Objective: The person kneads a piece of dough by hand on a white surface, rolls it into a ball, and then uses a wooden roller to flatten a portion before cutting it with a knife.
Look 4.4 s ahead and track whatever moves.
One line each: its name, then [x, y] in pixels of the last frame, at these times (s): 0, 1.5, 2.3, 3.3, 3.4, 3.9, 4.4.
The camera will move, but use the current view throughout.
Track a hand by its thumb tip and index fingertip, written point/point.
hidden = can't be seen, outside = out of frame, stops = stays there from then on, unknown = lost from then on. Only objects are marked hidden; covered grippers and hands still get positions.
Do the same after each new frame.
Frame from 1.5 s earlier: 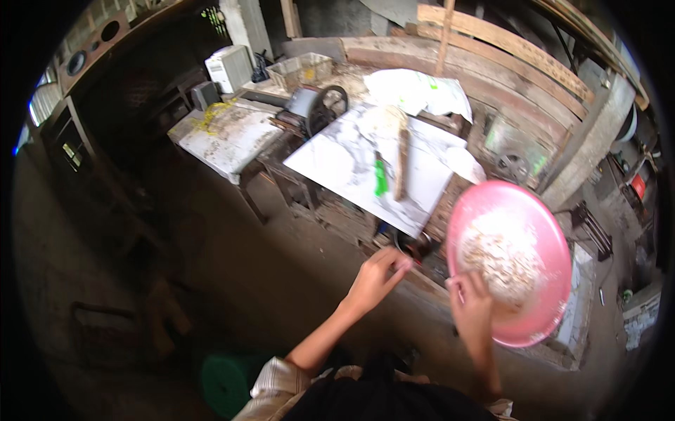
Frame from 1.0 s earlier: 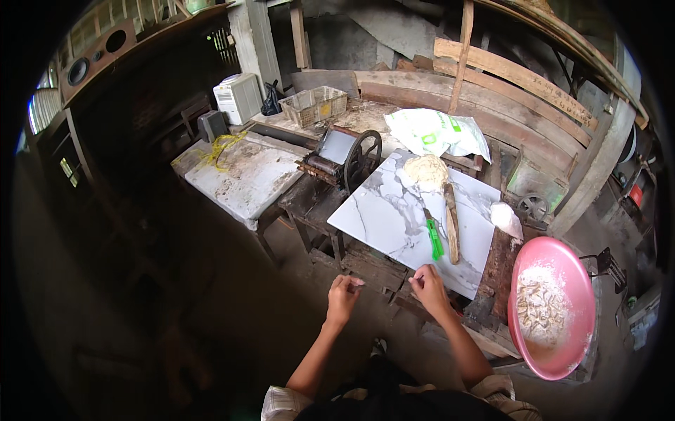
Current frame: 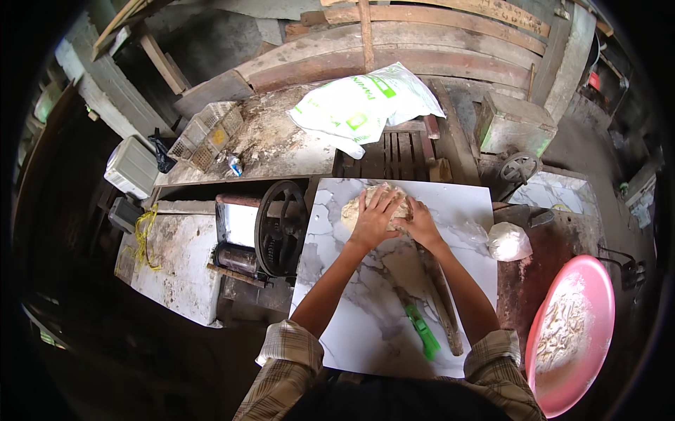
small piece of dough: hidden hidden [436, 211] [427, 219] [442, 218] [404, 226] [370, 269]
left hand: [398, 235]/[401, 197] [401, 236]/[403, 196] [404, 232]/[408, 194] [400, 233]/[409, 200] [402, 232]/[411, 200] [397, 214]/[409, 210] [358, 241]/[368, 259]
right hand: [391, 223]/[408, 193] [398, 223]/[412, 201] [426, 211]/[428, 203] [425, 215]/[427, 211] [442, 211]/[441, 210] [400, 241]/[414, 212] [399, 261]/[396, 249]

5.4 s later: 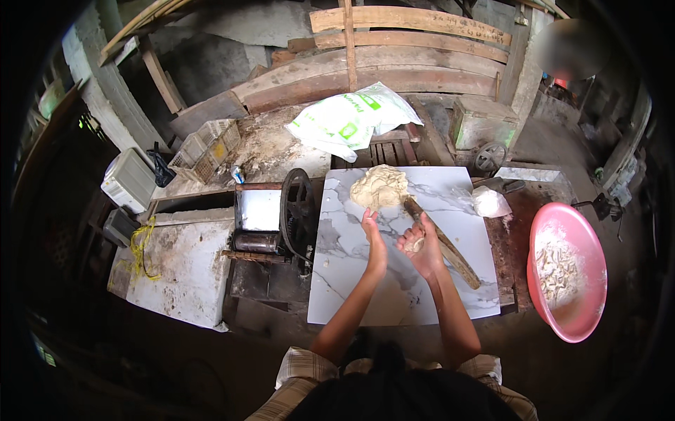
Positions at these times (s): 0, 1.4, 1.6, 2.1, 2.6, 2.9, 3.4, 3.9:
small piece of dough: [416, 244] hidden [387, 245] [386, 247] [386, 250] [386, 251] [401, 250] [395, 250]
left hand: [365, 218]/[367, 207] [347, 217]/[364, 211] [347, 217]/[347, 207] [397, 221]/[399, 207] [375, 221]/[391, 213] [370, 215]/[384, 213] [392, 222]/[402, 214] [385, 228]/[403, 222]
right hand: [426, 213]/[419, 233] [376, 239]/[372, 230] [401, 218]/[386, 236] [403, 210]/[406, 196] [379, 212]/[364, 205] [389, 226]/[378, 212] [401, 216]/[392, 204] [395, 216]/[387, 204]

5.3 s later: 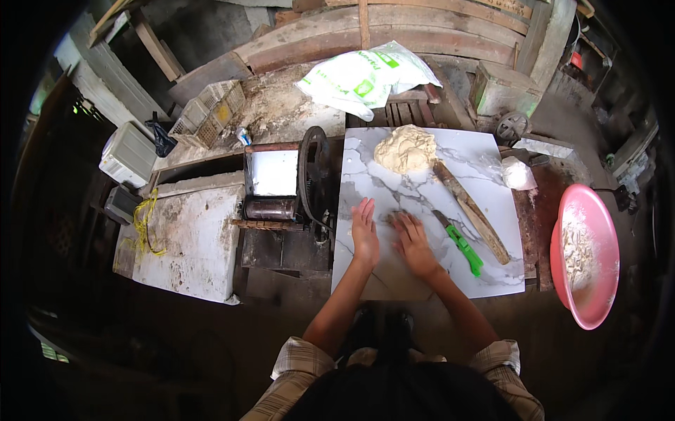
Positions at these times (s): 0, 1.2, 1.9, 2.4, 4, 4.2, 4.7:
wooden rolling pin: [471, 213] [471, 213] [471, 213] [466, 203] [437, 235] stops
green utility knife: [460, 243] [453, 230] [501, 206] [507, 218] stops
left hand: [353, 207]/[365, 198] [430, 232]/[434, 216] [508, 230]/[502, 211] [467, 208]/[464, 195] [391, 244]/[396, 218] [394, 221]/[381, 199] [392, 238]/[381, 212]
right hand: [397, 238]/[395, 220] [452, 249]/[463, 233] [502, 222]/[504, 209] [456, 223]/[466, 202] [425, 248]/[424, 225] [416, 239]/[422, 218] [421, 234]/[425, 220]

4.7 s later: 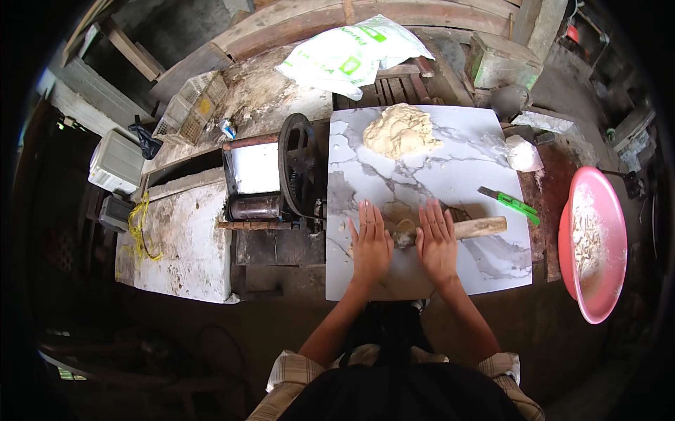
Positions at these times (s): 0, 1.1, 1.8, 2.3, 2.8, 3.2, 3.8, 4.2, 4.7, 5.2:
wooden rolling pin: [438, 232] [433, 222] [471, 208] [471, 205] [471, 205] [471, 205] [471, 205] [470, 204] [438, 237] [437, 239]
left hand: [388, 230]/[374, 203] [385, 208]/[370, 184] [397, 225]/[394, 206] [403, 259]/[403, 233] [399, 250]/[397, 221] [401, 246]/[399, 220] [418, 268]/[406, 230] [415, 257]/[401, 218] [390, 208]/[371, 185] [389, 217]/[367, 194]
right hand: [420, 225]/[424, 209] [406, 206]/[412, 185] [448, 204]/[455, 182] [415, 251]/[409, 228] [424, 239]/[414, 216] [412, 241]/[408, 219] [445, 226]/[441, 201] [460, 209]/[465, 188] [418, 230]/[424, 209] [415, 228]/[421, 209]

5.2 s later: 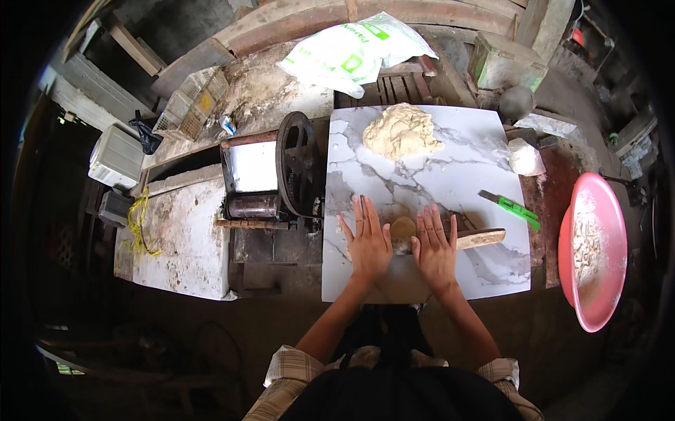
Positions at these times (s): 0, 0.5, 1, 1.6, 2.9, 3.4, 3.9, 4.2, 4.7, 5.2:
wooden rolling pin: [436, 242] [433, 231] [431, 224] [432, 221] [444, 244] [443, 245] [443, 233] [443, 226] [440, 230] [438, 237]
left hand: [387, 219]/[365, 195] [385, 215]/[363, 191] [385, 190]/[362, 167] [391, 197]/[368, 174] [390, 206]/[388, 189] [390, 218]/[382, 194] [390, 204]/[374, 178] [389, 193]/[375, 167] [384, 212]/[375, 185] [388, 219]/[373, 196]
right hand: [413, 230]/[420, 211] [407, 225]/[414, 204] [405, 203]/[416, 181] [403, 209]/[413, 184] [420, 220]/[431, 201] [414, 229]/[426, 206] [411, 212]/[422, 190] [411, 198]/[418, 177] unknown

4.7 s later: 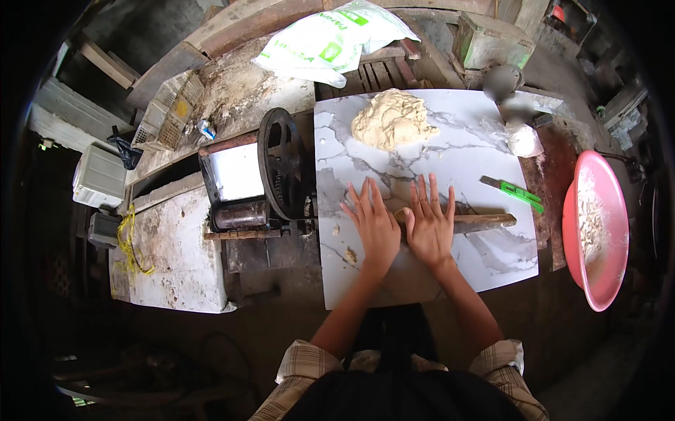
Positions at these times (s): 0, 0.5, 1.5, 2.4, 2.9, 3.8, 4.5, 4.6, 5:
wooden rolling pin: [444, 223] [442, 229] [432, 221] [423, 203] [431, 219] [437, 230] [439, 223] [438, 218] [433, 202]
left hand: [382, 208]/[370, 180] [387, 215]/[370, 191] [378, 230]/[375, 230] [358, 195]/[351, 195] [378, 219]/[370, 214] [392, 248]/[386, 243] [383, 220]/[377, 210] [376, 211]/[368, 202] [373, 206]/[365, 202]

